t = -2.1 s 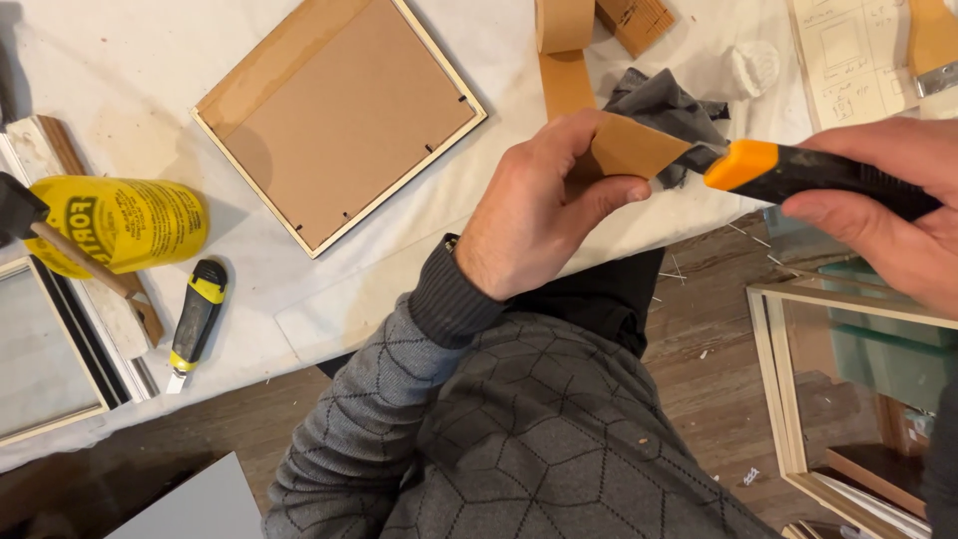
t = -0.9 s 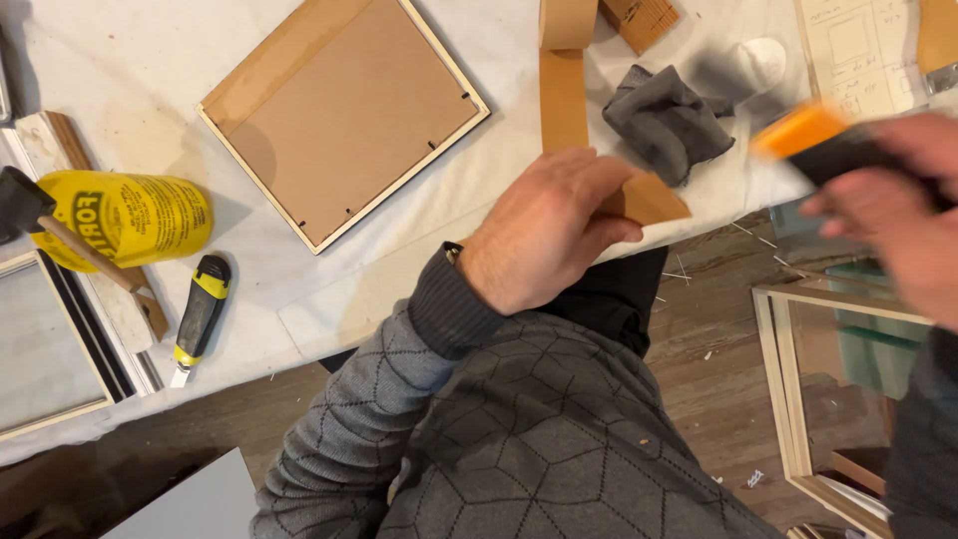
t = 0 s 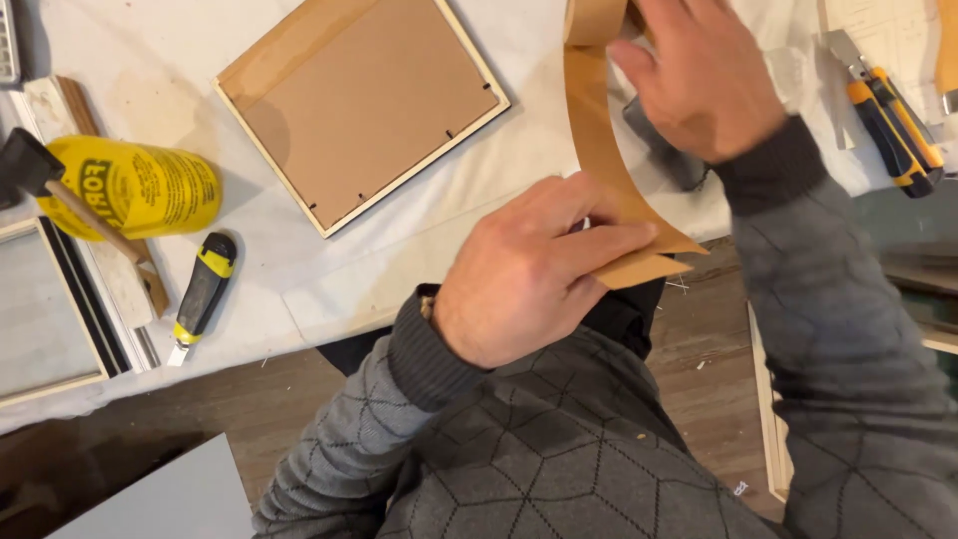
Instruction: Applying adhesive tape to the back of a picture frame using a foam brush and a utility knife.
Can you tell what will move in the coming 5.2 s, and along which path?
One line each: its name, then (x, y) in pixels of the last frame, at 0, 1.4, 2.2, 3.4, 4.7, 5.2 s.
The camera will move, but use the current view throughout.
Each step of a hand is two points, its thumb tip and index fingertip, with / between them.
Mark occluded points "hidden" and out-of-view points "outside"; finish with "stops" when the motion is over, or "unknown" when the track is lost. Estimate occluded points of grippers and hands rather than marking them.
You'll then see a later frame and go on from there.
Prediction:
strip of brown paper tape: (636, 269) (382, 283) (414, 270) (432, 274) stops
roll of brown paper tape: (596, 19) hidden hidden hidden hidden outside
clear glass strip: (367, 290) (367, 290) (367, 290) (407, 268) (446, 268) (446, 268)
left hand: (601, 266)/(647, 230) (271, 279)/(251, 263) (333, 300)/(308, 294) (337, 346)/(287, 289) (274, 228)/(244, 190) (293, 272)/(273, 252)

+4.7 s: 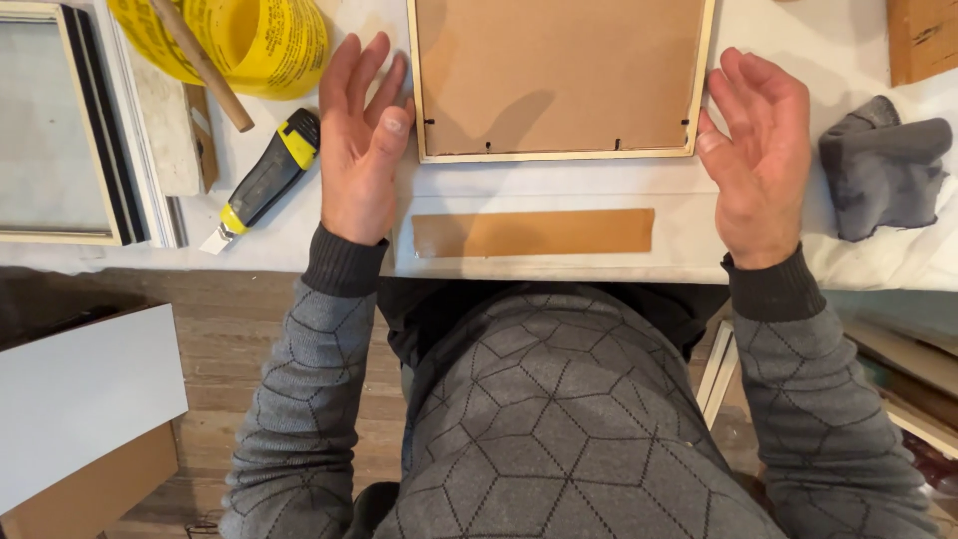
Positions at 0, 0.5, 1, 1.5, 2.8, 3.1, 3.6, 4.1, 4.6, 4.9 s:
black foam brush with wooden handle: (195, 54) (195, 54) (203, 32) (213, 9) outside outside (409, 153) (583, 264) (670, 248) (669, 255)
left hand: (393, 118)/(351, 46) (394, 181)/(371, 145) (334, 202)/(347, 204) (326, 209)/(338, 206) (295, 199)/(293, 197) (296, 205)/(307, 206) (312, 223)/(314, 238) (403, 286)/(393, 289) (466, 303)/(463, 274) (484, 316)/(471, 303)
right hand: (711, 140)/(749, 74) (679, 131)/(712, 90) (219, 128)/(146, 111) outside outside outside (304, 41)/(313, 46) (564, 272)/(589, 255) (680, 291)/(701, 258) (689, 298)/(706, 263)

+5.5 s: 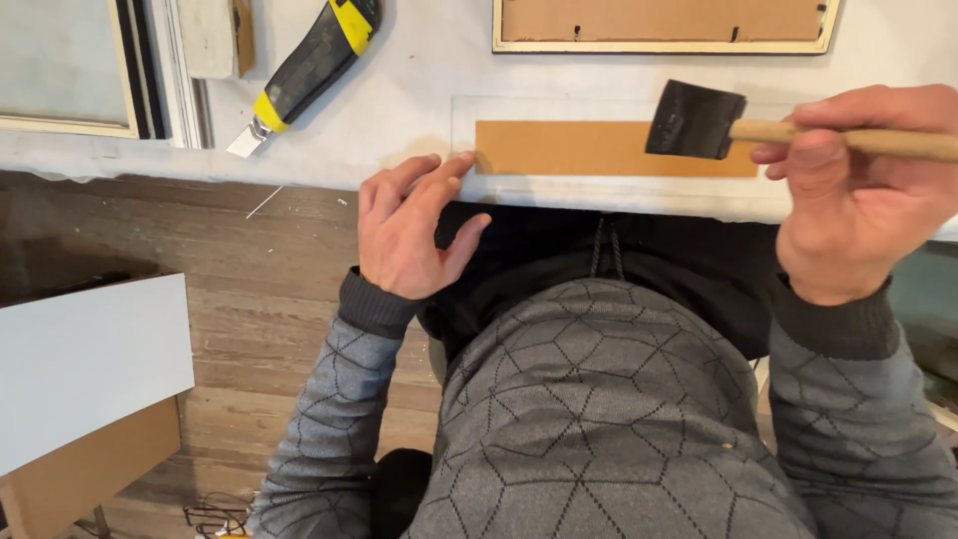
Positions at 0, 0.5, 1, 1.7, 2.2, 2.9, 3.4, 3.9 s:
black foam brush with wooden handle: (778, 133) (671, 160) (876, 163) (919, 125) (877, 135) (940, 165) (727, 109) (452, 118)
left hand: (478, 214)/(457, 176) (487, 209)/(465, 168) (400, 171)/(357, 136) (404, 183)/(374, 142) (401, 180)/(375, 139) stops
right hand: (808, 146)/(820, 120) (663, 151)/(670, 140) (894, 175)/(904, 176) (912, 132)/(924, 114) (882, 138)/(896, 128) outside (696, 141)/(751, 119) (430, 176)/(446, 126)

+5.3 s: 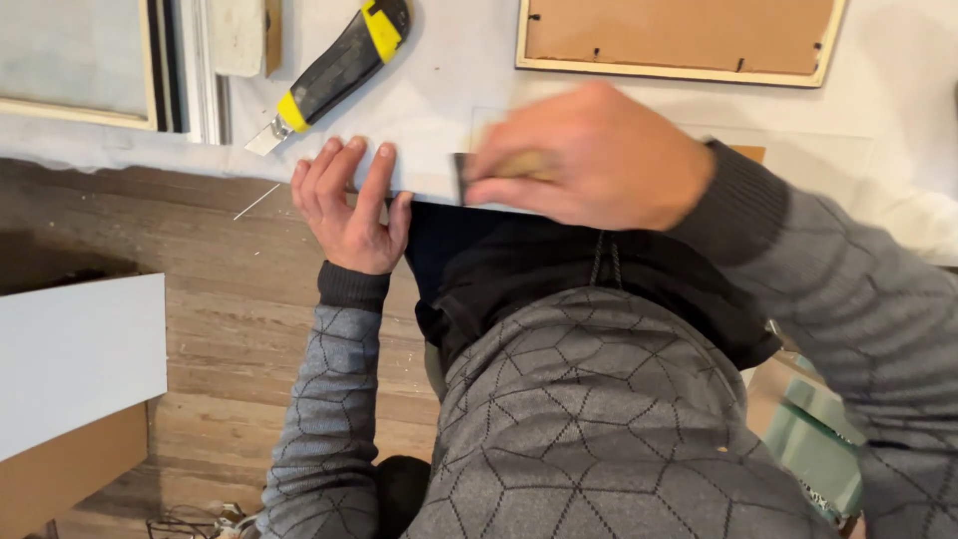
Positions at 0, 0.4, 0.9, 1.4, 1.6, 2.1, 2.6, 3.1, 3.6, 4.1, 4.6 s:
black foam brush with wooden handle: (501, 168) (884, 195) (484, 185) (740, 145) (905, 151) (463, 118) (794, 137) (499, 152) (855, 188) hidden hidden
left hand: (408, 185)/(388, 147) (412, 185)/(391, 146) (409, 187)/(389, 149) (410, 183)/(390, 146) (413, 182)/(392, 142) (406, 183)/(386, 145) (410, 183)/(388, 144) (409, 183)/(388, 142) (406, 182)/(385, 144) (390, 189)/(386, 157) (378, 192)/(373, 157)
right hand: (486, 205)/(485, 185) (892, 194)/(880, 198) (492, 210)/(501, 186) (744, 145)/(734, 142) (890, 142)/(878, 146) (458, 155)/(488, 127) (802, 131)/(791, 129) (487, 188)/(515, 162) (857, 175)/(848, 182) outside unknown

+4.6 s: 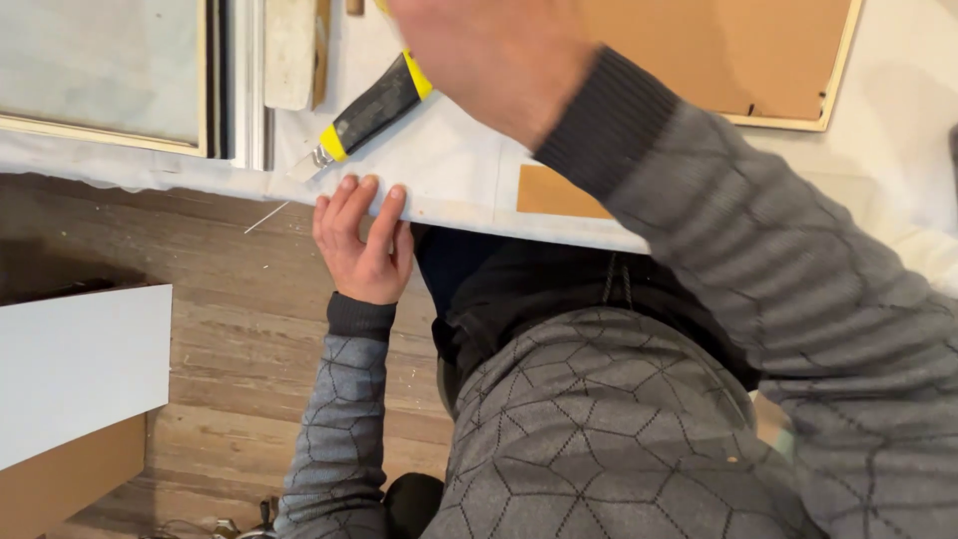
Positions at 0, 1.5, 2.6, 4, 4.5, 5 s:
strip of brown paper tape: (557, 195) (615, 204) (607, 174) (691, 101) (687, 109) (693, 104)
left hand: (401, 221)/(400, 190) (382, 214)/(394, 192) (549, 220)/(527, 174) (568, 99)/(542, 61) (597, 170)/(578, 142) (660, 226)/(631, 126)

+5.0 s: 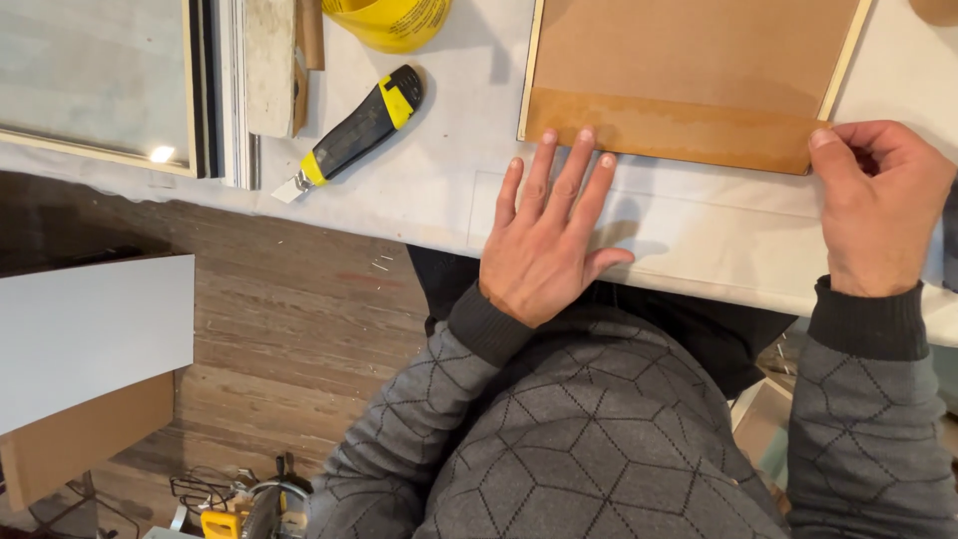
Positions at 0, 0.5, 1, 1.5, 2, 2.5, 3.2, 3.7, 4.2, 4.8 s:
strip of brown paper tape: (672, 130) (674, 129) (675, 129) (677, 131) (677, 129) (674, 132) (671, 133) (671, 133) (671, 133) (679, 104)
wooden picture frame with brown backing: (689, 64) (689, 64) (689, 64) (689, 64) (689, 64) (689, 64) (689, 64) (689, 64) (683, 68) (646, 53)
gray cloth: (951, 240) (951, 240) (951, 240) (951, 240) (951, 240) (951, 240) (951, 240) (954, 214) (905, 203) (881, 97)
left hand: (630, 256)/(602, 156) (637, 254)/(605, 151) (634, 254)/(605, 151) (633, 245)/(597, 144) (698, 282)/(701, 180) (729, 290)/(746, 193) (531, 226)/(489, 139) (438, 167)/(432, 167) (453, 117)/(462, 95) (484, 135)/(497, 118)
right hand: (824, 134)/(826, 139) (827, 131)/(830, 139) (828, 134)/(831, 139) (821, 137)/(821, 140) (814, 142)/(818, 146) (786, 169)/(828, 164) (806, 176)/(847, 168) (932, 252)/outside (858, 238)/outside (896, 119)/outside

